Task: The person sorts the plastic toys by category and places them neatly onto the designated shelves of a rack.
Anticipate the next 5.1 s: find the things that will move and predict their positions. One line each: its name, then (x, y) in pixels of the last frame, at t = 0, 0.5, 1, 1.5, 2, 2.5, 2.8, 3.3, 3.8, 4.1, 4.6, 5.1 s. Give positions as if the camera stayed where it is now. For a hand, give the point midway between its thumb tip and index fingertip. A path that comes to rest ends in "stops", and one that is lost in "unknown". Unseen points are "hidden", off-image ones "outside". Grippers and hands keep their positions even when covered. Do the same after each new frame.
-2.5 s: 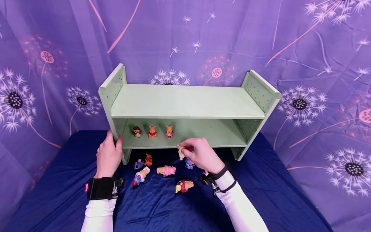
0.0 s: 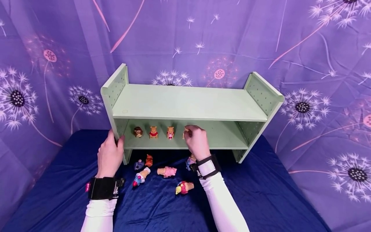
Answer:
right hand: (187, 130) (187, 129) (185, 129) (185, 131) (195, 142) (205, 144) (209, 146) (202, 164) (211, 175) (212, 176) (208, 179) (210, 182)

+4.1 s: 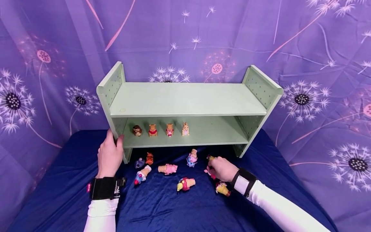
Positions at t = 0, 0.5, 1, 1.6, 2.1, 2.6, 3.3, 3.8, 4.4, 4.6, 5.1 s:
pink Piglet figurine: (210, 173) (208, 173) (207, 175) (208, 170) (209, 153) (208, 130) (203, 125) (202, 126) (202, 126) stops
right hand: (213, 172) (209, 175) (210, 179) (210, 173) (208, 155) (205, 133) (202, 128) stops

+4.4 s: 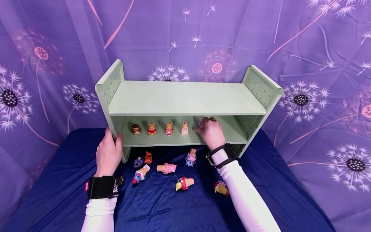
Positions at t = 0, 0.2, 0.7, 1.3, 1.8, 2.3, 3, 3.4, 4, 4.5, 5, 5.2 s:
orange Tigger figurine: (148, 157) (148, 157) (148, 157) (148, 157) (148, 157) (148, 157) hidden hidden hidden hidden (164, 161) (163, 161)
right hand: (200, 128) (201, 124) (201, 126) (194, 140) (171, 156) (154, 158) (147, 156) (147, 158) (145, 166) (149, 169) (162, 162) (162, 160)

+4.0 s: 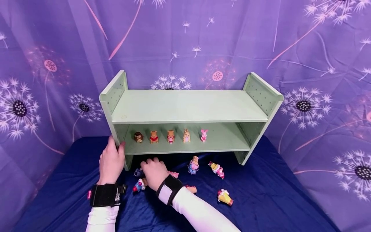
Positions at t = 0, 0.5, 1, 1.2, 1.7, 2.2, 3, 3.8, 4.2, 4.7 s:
orange Tigger figurine: hidden hidden (165, 168) (164, 167) (164, 167) (166, 167) (192, 156) (218, 136) stops
right hand: (147, 173) (151, 176) (163, 169) (163, 167) (165, 166) (165, 165) (192, 153) (218, 133) stops

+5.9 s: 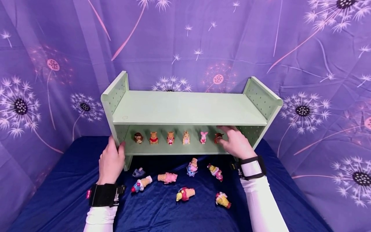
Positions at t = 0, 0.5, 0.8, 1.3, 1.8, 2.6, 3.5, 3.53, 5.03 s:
right hand: (218, 133) (211, 135) (196, 142) (167, 156) (146, 169) (143, 171) (142, 171) (141, 171) (145, 168)

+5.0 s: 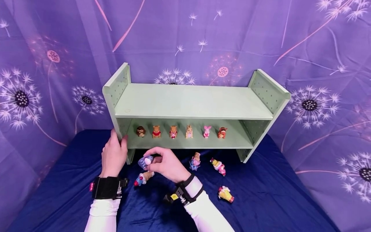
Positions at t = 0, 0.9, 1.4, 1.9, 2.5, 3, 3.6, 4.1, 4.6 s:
blue-gray Eeyore figurine: (146, 162) (179, 154) (219, 148) (242, 136) (238, 133) stops
right hand: (147, 163) (184, 151) (220, 146) (239, 137) (238, 134) (237, 137) (236, 136) (235, 132) (216, 139)

